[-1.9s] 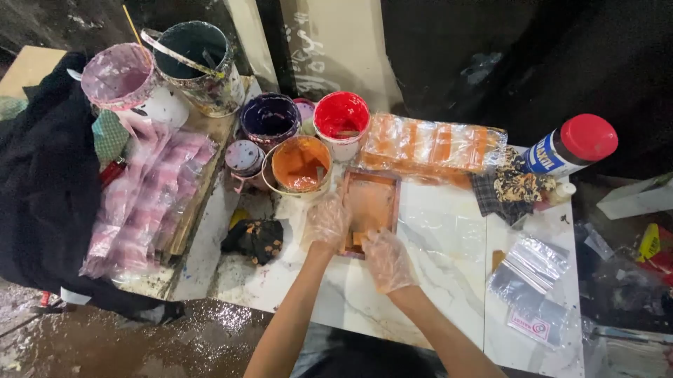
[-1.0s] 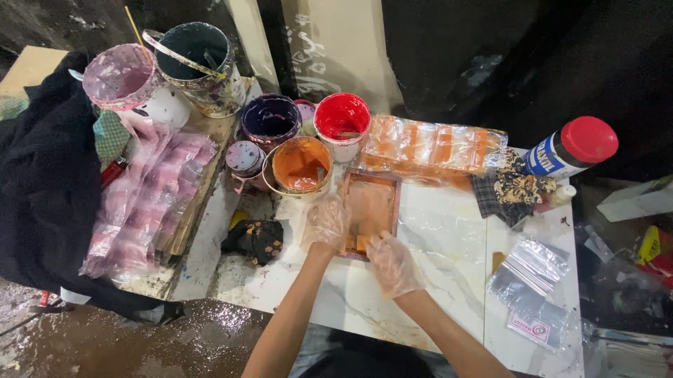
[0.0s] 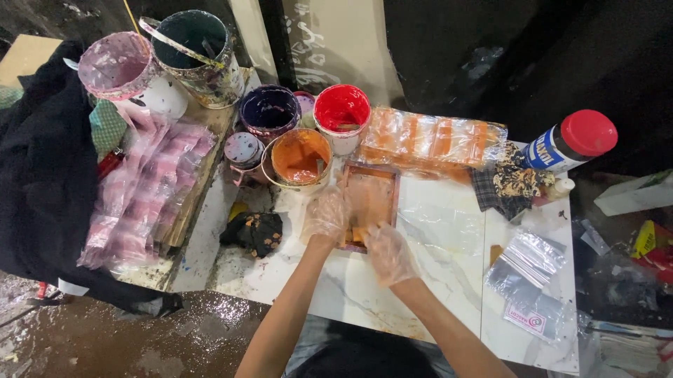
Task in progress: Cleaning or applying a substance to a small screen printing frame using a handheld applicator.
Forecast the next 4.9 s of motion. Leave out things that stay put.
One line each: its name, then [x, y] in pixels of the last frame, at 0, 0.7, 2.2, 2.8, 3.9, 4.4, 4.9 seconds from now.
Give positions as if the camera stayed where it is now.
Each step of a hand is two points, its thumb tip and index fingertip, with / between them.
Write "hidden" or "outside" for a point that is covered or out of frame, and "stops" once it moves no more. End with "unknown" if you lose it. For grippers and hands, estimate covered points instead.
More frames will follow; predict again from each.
small wooden screen printing frame: [368, 208] [368, 208] [411, 184] [432, 173] [399, 220] stops
small yellow-orange squeegee: [361, 234] [375, 178] [414, 142] [439, 132] [406, 187] stops
left hand: [347, 192]/[343, 199] [350, 195]/[345, 201] [377, 174]/[384, 157] [410, 160]/[401, 157] [358, 197]/[355, 187] stops
right hand: [370, 243]/[367, 247] [380, 169]/[384, 162] [465, 156]/[455, 160] [459, 187]/[461, 192] [424, 232]/[428, 226] [420, 226]/[426, 221] [421, 225]/[425, 222]

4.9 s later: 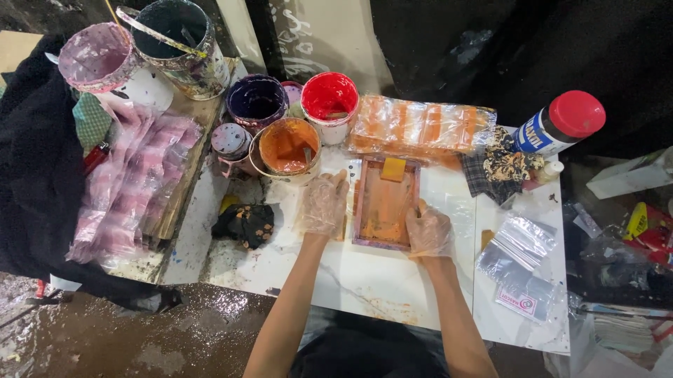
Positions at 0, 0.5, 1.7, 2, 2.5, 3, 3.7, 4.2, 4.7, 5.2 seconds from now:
small yellow-orange squeegee: [393, 169] [393, 170] [397, 167] [392, 192] [400, 201] [387, 192] [393, 214] [391, 200] [391, 206] [387, 195]
left hand: [348, 184]/[345, 175] [338, 179]/[340, 170] [378, 174]/[378, 152] [374, 174]/[376, 154] [366, 175]/[378, 156] [366, 175]/[378, 156] [366, 178]/[376, 157] [366, 175]/[376, 156] [364, 174]/[377, 157] [370, 170]/[376, 158]
right hand: [410, 208]/[415, 205] [422, 197]/[427, 194] [401, 171]/[398, 172] [400, 200]/[397, 205] [391, 210]/[392, 206] [392, 203]/[390, 203] [388, 219]/[392, 218] [394, 211]/[391, 212] [388, 212]/[381, 210] [394, 202]/[387, 201]

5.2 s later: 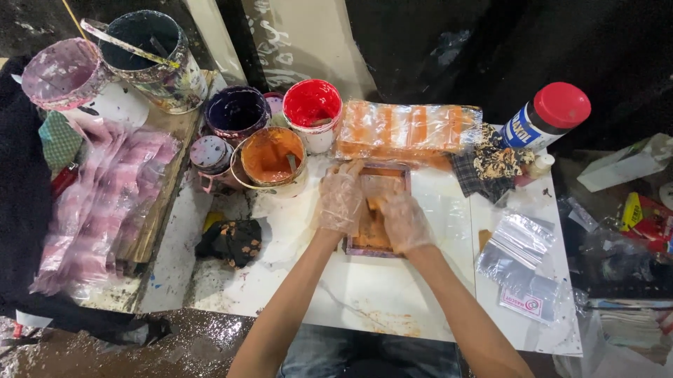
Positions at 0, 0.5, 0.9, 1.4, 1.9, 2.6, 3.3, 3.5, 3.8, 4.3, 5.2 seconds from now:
small yellow-orange squeegee: [379, 203] [387, 197] [383, 207] [387, 194] [376, 229] [378, 179] [375, 226] [379, 189] [378, 203] [380, 186] [379, 185]
right hand: [386, 209]/[379, 208] [381, 198]/[386, 199] [387, 217]/[383, 214] [374, 199]/[377, 196] [385, 245]/[380, 247] [372, 185]/[380, 188] [371, 230]/[369, 231] [371, 193]/[372, 193] [386, 209]/[382, 215] [383, 197]/[379, 192] [379, 190]/[380, 188]

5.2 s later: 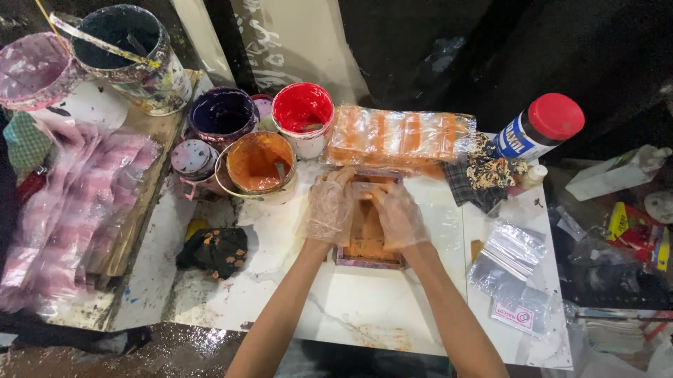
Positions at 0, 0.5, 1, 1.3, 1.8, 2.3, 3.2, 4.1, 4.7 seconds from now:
small yellow-orange squeegee: [370, 194] [367, 240] [374, 186] [372, 214] [376, 228] [371, 210] [373, 189] [374, 191] [368, 244]
left hand: [348, 185]/[355, 174] [343, 187]/[351, 167] [356, 189]/[361, 156] [351, 189]/[361, 156] [351, 197]/[360, 160] [353, 192]/[361, 158] [349, 190]/[357, 158] stops
right hand: [370, 200]/[371, 198] [382, 257]/[378, 253] [376, 194]/[376, 189] [385, 228]/[377, 221] [378, 241]/[372, 232] [379, 220]/[373, 220] [376, 194]/[373, 190] [370, 201]/[370, 200] [375, 257]/[369, 253]

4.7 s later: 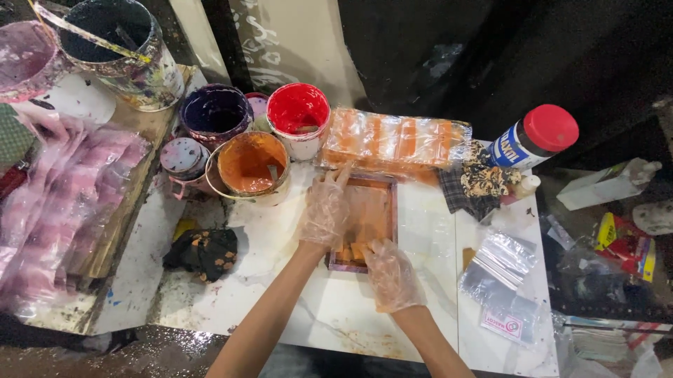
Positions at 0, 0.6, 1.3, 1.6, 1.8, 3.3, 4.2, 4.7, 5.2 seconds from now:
small yellow-orange squeegee: [362, 250] [371, 200] [377, 188] [370, 225] [367, 244] [367, 228] [378, 186] stops
left hand: [336, 198]/[352, 166] [346, 195]/[352, 166] [341, 197]/[357, 165] [345, 197]/[354, 167] [337, 197]/[352, 169] [345, 195]/[355, 167] [345, 195]/[350, 166] [316, 194]/[323, 176] [322, 197]/[323, 181]
right hand: [368, 263]/[362, 258] [379, 211]/[376, 213] [385, 191]/[377, 193] [379, 233]/[374, 227] [376, 254]/[365, 250] [372, 245]/[370, 244] [397, 190]/[402, 181] [389, 211]/[397, 207] [391, 212]/[394, 213]

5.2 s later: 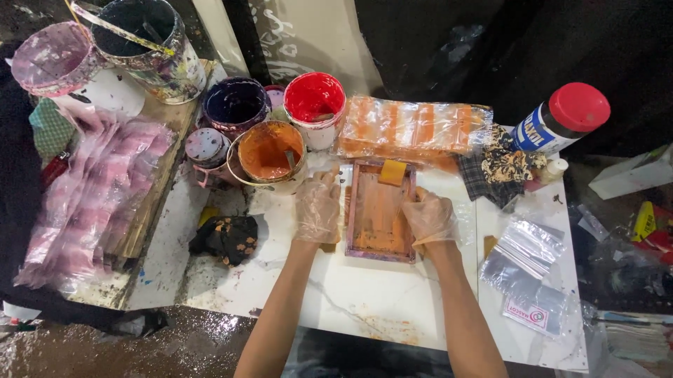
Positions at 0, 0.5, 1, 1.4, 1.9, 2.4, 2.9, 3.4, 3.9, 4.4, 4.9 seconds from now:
small wooden screen printing frame: [381, 210] [432, 197] [412, 215] stops
small yellow-orange squeegee: [392, 172] [448, 159] [425, 175] [425, 175] [423, 175] [424, 175] [426, 177] [426, 179] [423, 177] [420, 175] [413, 211]
left hand: [335, 185]/[336, 169] [334, 187]/[334, 177] [339, 190]/[335, 175] [339, 190]/[336, 176] [339, 189]/[336, 175] [338, 189]/[334, 171] [331, 183]/[337, 171] [386, 195]/[399, 169] [402, 186]/[404, 158] [398, 183]/[403, 156] [391, 187]/[400, 158]
right hand: [405, 198]/[408, 199] [463, 193]/[464, 189] [441, 203]/[443, 201] [438, 199]/[439, 203] [439, 199]/[441, 203] [441, 199]/[440, 207] [436, 201]/[446, 203] [447, 188]/[446, 175] [435, 181]/[426, 167] [422, 179]/[424, 175] [424, 229]/[422, 228]

